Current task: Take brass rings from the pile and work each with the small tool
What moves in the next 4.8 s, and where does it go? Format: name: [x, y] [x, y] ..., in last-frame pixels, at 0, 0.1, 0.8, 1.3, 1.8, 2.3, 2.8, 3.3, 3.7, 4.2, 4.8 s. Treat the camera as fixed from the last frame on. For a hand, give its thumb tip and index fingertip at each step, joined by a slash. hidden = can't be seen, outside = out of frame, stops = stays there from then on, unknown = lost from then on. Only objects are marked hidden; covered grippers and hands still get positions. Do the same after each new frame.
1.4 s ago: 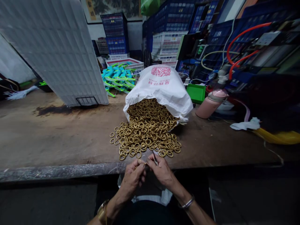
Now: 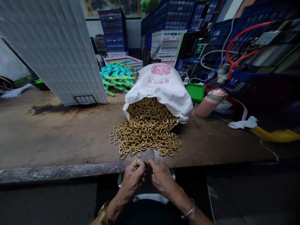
small dark blade with pale handle: [150, 167] [150, 168] [145, 148] [146, 147] [150, 158] [152, 155] [151, 158] [147, 164] [147, 152] [146, 149] [154, 156]
brass ring: hidden hidden hidden hidden [142, 157] [142, 159] [142, 158] [139, 159] [140, 163] [132, 171] hidden
left hand: [145, 163]/[142, 170] [145, 165]/[142, 172] [143, 174]/[145, 179] unknown
right hand: [156, 175]/[148, 169] [157, 176]/[149, 170] [147, 150]/[146, 143] [150, 149]/[147, 145] [145, 157]/[145, 159] [144, 154]/[146, 160] [147, 156]/[145, 160] [151, 168]/[144, 164] [150, 155]/[147, 151] [146, 150]/[147, 148] [145, 160]/[148, 161]

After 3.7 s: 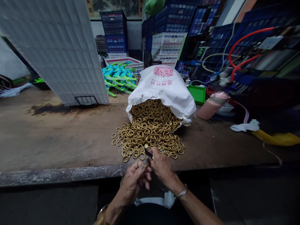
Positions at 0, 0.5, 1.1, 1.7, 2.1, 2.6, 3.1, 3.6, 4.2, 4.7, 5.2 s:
small dark blade with pale handle: [150, 155] [149, 152] [158, 159] [157, 160] [156, 161] [158, 160] [156, 161] [150, 168] [150, 152] [146, 145] [156, 149]
brass ring: [144, 166] [136, 175] hidden hidden hidden hidden hidden hidden hidden [137, 182] [135, 179]
brass ring: hidden hidden [149, 166] [148, 166] [149, 167] [147, 163] [147, 164] [145, 162] [145, 166] [143, 169] [139, 168]
left hand: [144, 166]/[145, 172] [138, 161]/[139, 167] [146, 166]/[151, 164] [146, 165]/[148, 167] [148, 166]/[152, 163] [150, 164]/[150, 169] [147, 163]/[148, 172] [145, 162]/[144, 168] [144, 165]/[147, 175] [143, 168]/[143, 165] [140, 163]/[138, 168]
right hand: [153, 158]/[150, 153] [149, 153]/[150, 151] [149, 164]/[152, 164] [148, 165]/[150, 167] [147, 165]/[149, 166] [149, 158]/[150, 167] [148, 159]/[149, 166] [156, 173]/[147, 169] [152, 155]/[150, 152] [147, 147]/[149, 146] [154, 150]/[153, 152]

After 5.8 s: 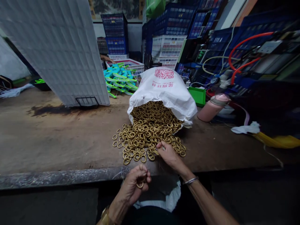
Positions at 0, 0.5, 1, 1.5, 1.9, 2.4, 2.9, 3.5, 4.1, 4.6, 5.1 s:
small dark blade with pale handle: [163, 148] [162, 154] [158, 168] [155, 158] [151, 155] [153, 154] [163, 155] [158, 158] [160, 152] [152, 163] [152, 166]
short yellowish peg: hidden [153, 161] [148, 173] [153, 204] hidden hidden hidden hidden hidden hidden hidden
brass ring: hidden hidden hidden hidden hidden hidden [150, 156] [148, 162] [150, 157] [147, 162] [147, 165]
left hand: [147, 173]/[146, 171] [145, 162]/[149, 165] [146, 163]/[148, 168] [155, 188]/[155, 198] [145, 186]/[144, 192] [151, 171]/[152, 171] [150, 162]/[152, 158] [151, 163]/[150, 167] [149, 159]/[152, 166] [150, 160]/[150, 164] [151, 162]/[151, 163]
right hand: [159, 150]/[157, 149] [155, 158]/[156, 157] [151, 168]/[151, 169] [154, 159]/[153, 156] [157, 158]/[154, 154] [158, 157]/[154, 153] [152, 154]/[155, 158] [148, 158]/[151, 163] [152, 151]/[155, 162] [158, 167]/[151, 162] [156, 167]/[152, 163]

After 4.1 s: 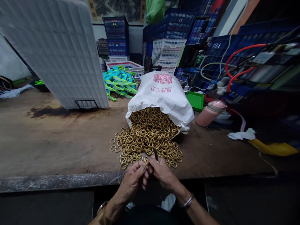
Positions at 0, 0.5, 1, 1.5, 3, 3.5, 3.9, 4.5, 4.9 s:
small dark blade with pale handle: [157, 158] [149, 169] [148, 171] [151, 166] [154, 161] [153, 162] [148, 168] [152, 162] [147, 158]
brass ring: [146, 162] [143, 168] [143, 171] [144, 173] hidden hidden hidden hidden [130, 181]
brass ring: hidden hidden hidden hidden [144, 169] [143, 167] [141, 167] [139, 168] [134, 168]
left hand: [145, 165]/[147, 172] [146, 166]/[146, 170] [147, 168]/[147, 169] [148, 174]/[146, 180] [143, 169]/[148, 170] [143, 168]/[144, 176] [141, 165]/[142, 172] [139, 168]/[140, 175] [135, 165]/[137, 164]
right hand: [148, 157]/[151, 168] [154, 173]/[148, 167] [152, 173]/[149, 168] [159, 168]/[153, 163] [145, 164]/[146, 163] [144, 162]/[147, 167] [150, 171]/[145, 169] [157, 165]/[153, 161] [150, 161]/[149, 157]

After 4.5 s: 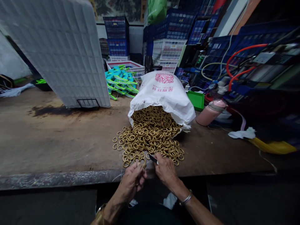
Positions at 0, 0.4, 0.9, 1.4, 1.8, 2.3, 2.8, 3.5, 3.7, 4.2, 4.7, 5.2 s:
small dark blade with pale handle: [154, 160] [149, 156] [151, 156] [152, 161] [152, 160] [151, 160] [147, 166] [150, 161] [149, 161] [145, 161] [149, 176] [152, 172]
brass ring: hidden [133, 178] [133, 178] hidden hidden hidden hidden hidden hidden [129, 193] hidden hidden
brass ring: [142, 165] [138, 166] hidden hidden hidden hidden hidden hidden hidden [130, 190] hidden hidden
brass ring: hidden hidden hidden [145, 167] [143, 163] [143, 163] [141, 163] [143, 168] [140, 172] [132, 186] hidden hidden
left hand: [142, 166]/[144, 172] [138, 163]/[140, 162] [139, 163]/[139, 165] [144, 167]/[147, 169] [143, 164]/[144, 170] [143, 163]/[143, 171] [141, 162]/[140, 167] [143, 169]/[142, 176] [139, 170]/[142, 178] [133, 173]/[135, 178] [139, 178]/[139, 183] [143, 181]/[143, 189]
right hand: [159, 163]/[155, 159] [152, 159]/[151, 155] [151, 158]/[150, 158] [144, 170]/[148, 169] [145, 158]/[147, 167] [144, 160]/[146, 166] [152, 171]/[145, 166] [157, 166]/[152, 161] [153, 164]/[148, 160] [149, 163]/[146, 159] [143, 175]/[143, 178] [143, 174]/[146, 179]

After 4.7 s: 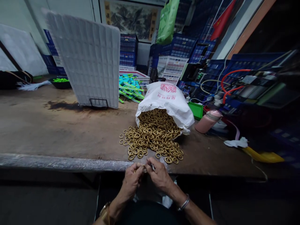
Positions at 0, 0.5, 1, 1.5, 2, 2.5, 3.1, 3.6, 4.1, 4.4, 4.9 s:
small dark blade with pale handle: [152, 167] [155, 165] [154, 172] [159, 164] [157, 154] [160, 166] [162, 163] [155, 170] [163, 167] [168, 161] [169, 158]
brass ring: [144, 167] [147, 168] [150, 167] [153, 172] [140, 166] hidden hidden hidden hidden hidden hidden
brass ring: hidden hidden hidden hidden hidden [152, 164] [154, 166] [153, 164] [157, 170] [151, 175] hidden
left hand: [145, 166]/[144, 172] [148, 169]/[147, 177] [151, 167]/[148, 174] [152, 171]/[151, 178] [142, 161]/[143, 162] [153, 163]/[150, 168] [154, 164]/[153, 170] [154, 162]/[150, 169] [156, 168]/[156, 178] [156, 166]/[156, 168] [156, 163]/[154, 166]
right hand: [147, 165]/[147, 169] [148, 165]/[150, 170] [156, 175]/[151, 174] [166, 169]/[159, 164] [161, 158]/[160, 154] [154, 163]/[154, 167] [157, 162]/[157, 168] [160, 177]/[153, 171] [169, 171]/[163, 164] [170, 163]/[169, 156] [171, 160]/[168, 156]

